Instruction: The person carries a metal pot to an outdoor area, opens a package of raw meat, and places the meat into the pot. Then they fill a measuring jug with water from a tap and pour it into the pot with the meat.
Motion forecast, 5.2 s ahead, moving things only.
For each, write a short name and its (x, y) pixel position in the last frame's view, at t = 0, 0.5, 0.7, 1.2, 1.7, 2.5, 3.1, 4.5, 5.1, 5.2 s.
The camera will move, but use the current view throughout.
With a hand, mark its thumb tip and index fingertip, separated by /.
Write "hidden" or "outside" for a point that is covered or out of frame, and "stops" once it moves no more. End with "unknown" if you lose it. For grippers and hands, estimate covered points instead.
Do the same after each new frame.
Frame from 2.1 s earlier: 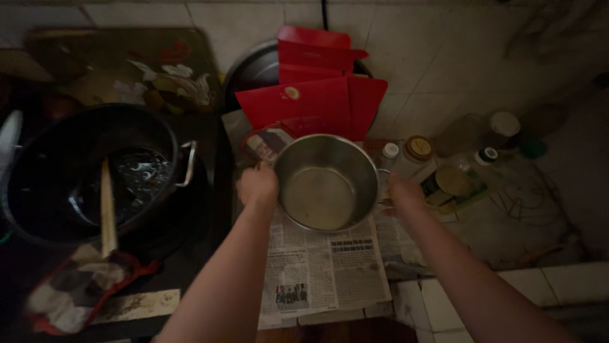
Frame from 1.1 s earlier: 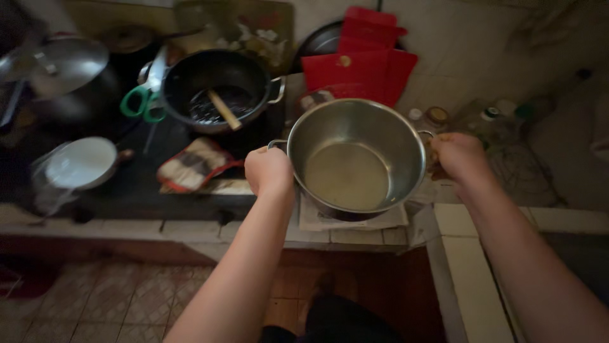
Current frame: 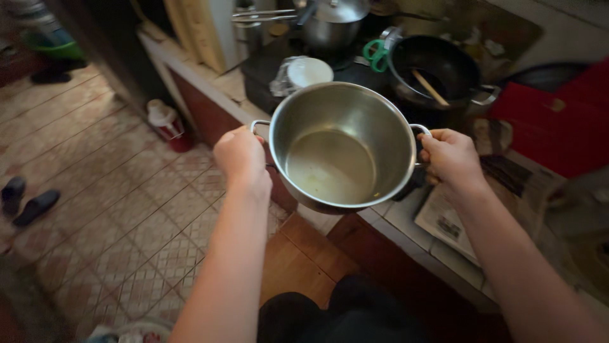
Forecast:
steel pot with two handles: (342, 147) (273, 102) (263, 89) (250, 88) (261, 86) (192, 101) (147, 108) (73, 72) (44, 45) (37, 40)
left hand: (248, 129)/(258, 131) (171, 120)/(180, 117) (163, 125)/(173, 111) (159, 134)/(161, 122) (191, 131)/(200, 124) (111, 150)/(117, 142) (56, 163)/(53, 152) (4, 127)/outside outside outside
right hand: (424, 136)/(416, 141) (342, 68)/(341, 80) (325, 51)/(327, 61) (303, 44)/(302, 52) (302, 43)/(300, 47) (239, 44)/(237, 59) (193, 46)/(194, 60) (113, 18)/(114, 29) outside/(93, 8) outside/(90, 6)

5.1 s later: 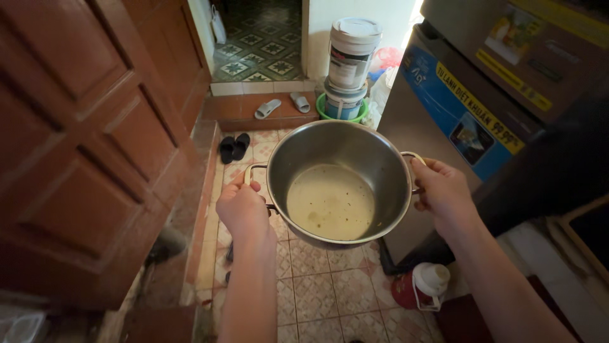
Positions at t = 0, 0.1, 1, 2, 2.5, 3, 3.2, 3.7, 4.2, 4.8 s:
steel pot with two handles: (339, 183) (335, 174) (335, 107) (344, 66) (355, 43) (386, 24) (403, 22) (463, 17) (526, 25) (580, 37)
left hand: (250, 192)/(255, 174) (247, 180)/(249, 162) (267, 106)/(270, 92) (292, 47)/(299, 44) (310, 27)/(315, 24) (344, 8)/(350, 6) (364, 6)/(371, 2) outside (489, 4)/outside (535, 20)/(551, 15)
right hand: (414, 160)/(407, 165) (410, 154)/(403, 159) (401, 91)/(398, 95) (399, 64)/(400, 70) (407, 40)/(406, 46) (437, 19)/(435, 30) (454, 21)/(453, 30) (517, 19)/(515, 27) (589, 32)/(579, 41) outside

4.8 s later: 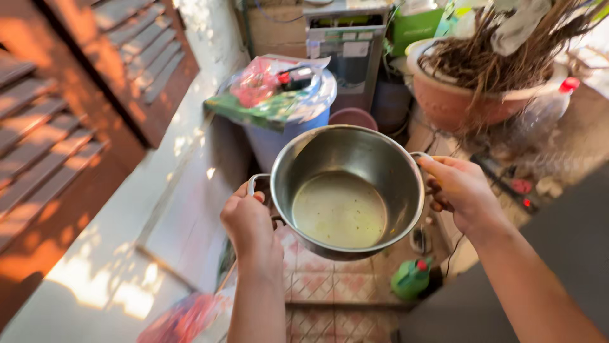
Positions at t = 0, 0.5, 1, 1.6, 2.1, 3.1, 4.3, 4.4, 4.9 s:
steel pot with two handles: (347, 191) (370, 120) (388, 94) (385, 98) (372, 104) (354, 116) (368, 124) (369, 125) (382, 120)
black meat tray with red-labelled film: (296, 78) (296, 78) (296, 78) (296, 78) (296, 78) (296, 78) (370, 125) (373, 123) (381, 102)
raw meat pieces: hidden hidden hidden (345, 42) (345, 42) (345, 42) (377, 84) (380, 84) (385, 68)
left hand: (257, 206)/(262, 181) (296, 140)/(300, 124) (316, 124)/(320, 114) (327, 110)/(335, 115) (325, 130)/(328, 124) (315, 152)/(313, 147) (327, 158)/(328, 155) (328, 159)/(328, 155) (340, 152)/(340, 151)
right hand: (424, 160)/(417, 169) (435, 109)/(427, 116) (432, 89)/(425, 98) (431, 90)/(427, 99) (411, 100)/(410, 107) (379, 105)/(381, 123) (395, 138)/(393, 138) (399, 135)/(396, 138) (407, 117)/(403, 120)

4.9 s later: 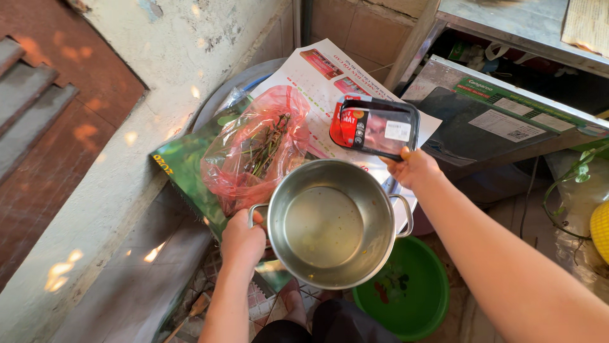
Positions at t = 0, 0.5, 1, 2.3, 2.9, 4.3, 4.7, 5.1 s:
steel pot with two handles: (330, 224) (341, 204) (346, 193) (364, 198) stops
black meat tray with red-labelled film: (375, 127) (382, 116) (386, 107) (383, 136) (353, 159) (347, 126) stops
raw meat pieces: (380, 130) (388, 119) (390, 111) (377, 132) (359, 153) (347, 120) stops
left hand: (257, 230)/(259, 224) (274, 217)/(275, 208) (281, 204)/(281, 198) (276, 110)/(294, 134) (287, 135)/(305, 144) (307, 138)/(317, 144) (311, 141)/(318, 146) (312, 144)/(315, 149)
right hand: (405, 149)/(398, 150) (414, 140)/(408, 141) (413, 134)/(405, 133) (414, 133)/(399, 124) (397, 130)/(381, 128) (320, 140)/(345, 147) (321, 126)/(343, 131) (321, 130)/(344, 135)

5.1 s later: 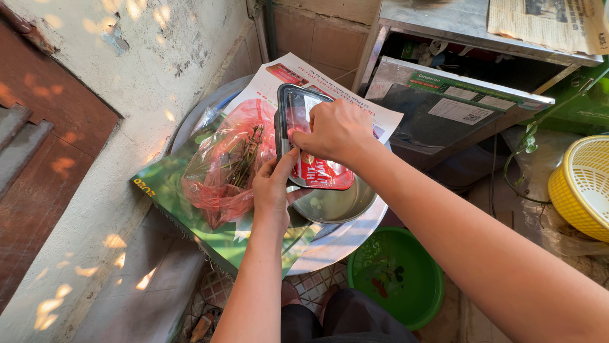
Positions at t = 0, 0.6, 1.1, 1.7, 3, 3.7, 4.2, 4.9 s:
black meat tray with red-labelled film: (310, 134) (303, 143) (296, 161) (291, 165) (310, 157) (291, 147) (264, 146) (266, 138)
raw meat pieces: (300, 125) (303, 148) (300, 165) (302, 166) (319, 189) stops
left hand: (291, 152)/(295, 156) (285, 160)/(287, 163) (289, 173)/(276, 174) (295, 182)/(273, 173) (310, 188)/(283, 162) (295, 177)/(266, 153) (261, 169)/(241, 157) (248, 158)/(240, 155)
right hand: (297, 137)/(321, 138) (326, 134)/(327, 132) (341, 124)/(349, 121) (350, 129)/(351, 127) (356, 130)/(356, 128) (345, 120)/(347, 116) (318, 103)/(320, 99) (290, 104)/(293, 99)

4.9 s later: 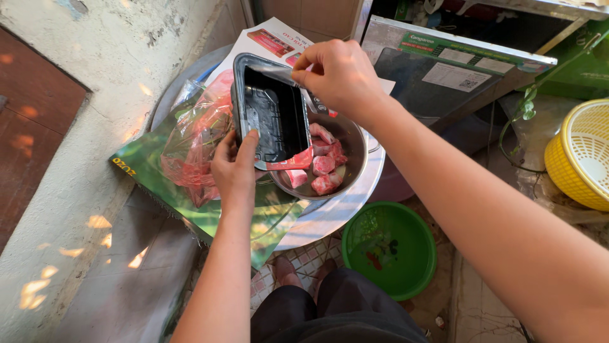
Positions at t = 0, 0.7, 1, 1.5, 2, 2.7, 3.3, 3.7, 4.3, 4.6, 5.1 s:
steel pot with two handles: (322, 156) (322, 156) (322, 156) (322, 156) (322, 156) (322, 156) (322, 156) (314, 132) (325, 136) (318, 140) (305, 136)
black meat tray with red-labelled film: (271, 112) (284, 116) (305, 106) (325, 76) (305, 35) (268, 57) (260, 71) stops
raw meat pieces: (318, 160) (318, 160) (318, 160) (318, 160) (318, 160) (318, 160) (318, 160) (318, 160) (318, 160) (308, 121) (306, 121)
left hand: (252, 133)/(244, 128) (263, 137)/(274, 141) (276, 127)/(289, 135) (300, 97)/(312, 114) (289, 72)/(303, 85) (260, 99)/(267, 105) (248, 129)/(243, 142) (273, 169)/(263, 176) (290, 165)/(262, 173) (285, 153)/(263, 168) (288, 140)/(264, 137)
right hand: (299, 76)/(301, 70) (285, 122)/(297, 115) (312, 104)/(319, 103) (363, 80)/(367, 88) (382, 83)/(384, 92) (366, 95)/(369, 99) (373, 112)/(381, 105) (375, 119)/(383, 119) (387, 122)/(385, 126) (388, 122)/(383, 131) (384, 110)/(384, 115)

